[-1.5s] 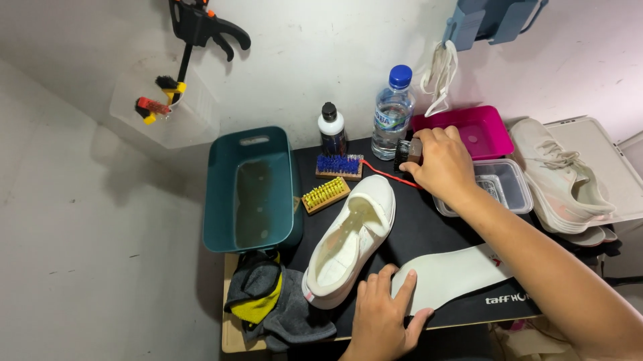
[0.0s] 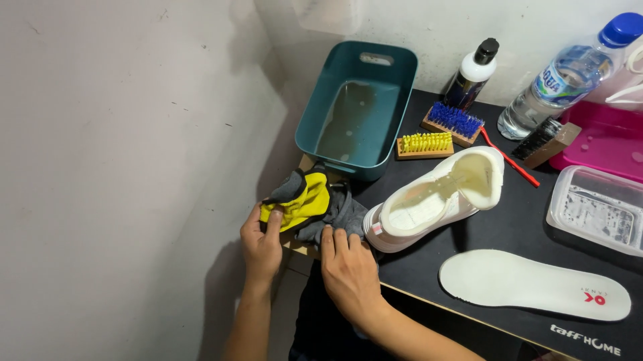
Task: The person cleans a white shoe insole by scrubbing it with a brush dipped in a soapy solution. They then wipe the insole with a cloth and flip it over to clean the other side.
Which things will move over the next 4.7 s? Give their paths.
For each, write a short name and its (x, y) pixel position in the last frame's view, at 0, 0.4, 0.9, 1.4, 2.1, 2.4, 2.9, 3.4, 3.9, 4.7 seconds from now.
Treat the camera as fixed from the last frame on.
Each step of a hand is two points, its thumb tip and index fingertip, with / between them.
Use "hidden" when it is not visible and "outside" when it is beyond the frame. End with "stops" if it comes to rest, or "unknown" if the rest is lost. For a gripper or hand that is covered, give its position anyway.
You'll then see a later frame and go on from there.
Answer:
grey cloth: (340, 214) (315, 236) (346, 294) (453, 308) (512, 275) (577, 301) (553, 287) (554, 292) (518, 330) (534, 268)
yellow and dark grey cloth: (298, 199) (284, 195) (284, 201) (334, 208) stops
left hand: (277, 209)/(285, 202) (264, 213)/(268, 204) (267, 221)/(269, 210) (374, 317)/(353, 254) (499, 304)/(500, 277) (485, 312)/(491, 279) (489, 315)/(494, 280) (490, 318)/(493, 285) (498, 347)/(500, 271) (491, 299)/(498, 265)
right hand: (335, 246)/(331, 226) (342, 267)/(323, 250) (379, 318)/(369, 317) (508, 351)/(490, 319) (520, 305)/(527, 269) (600, 320)/(603, 279) (568, 336)/(557, 292) (529, 300)/(517, 282) (522, 350)/(498, 328) (508, 288)/(524, 268)

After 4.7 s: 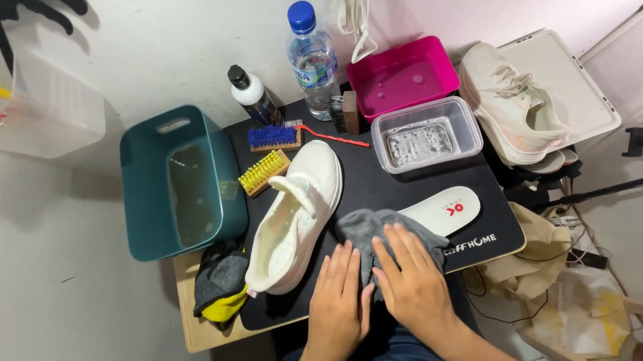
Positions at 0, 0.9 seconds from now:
left hand: (369, 284)/(358, 252) (379, 267)/(379, 249)
right hand: (375, 265)/(374, 241) (401, 261)/(397, 247)

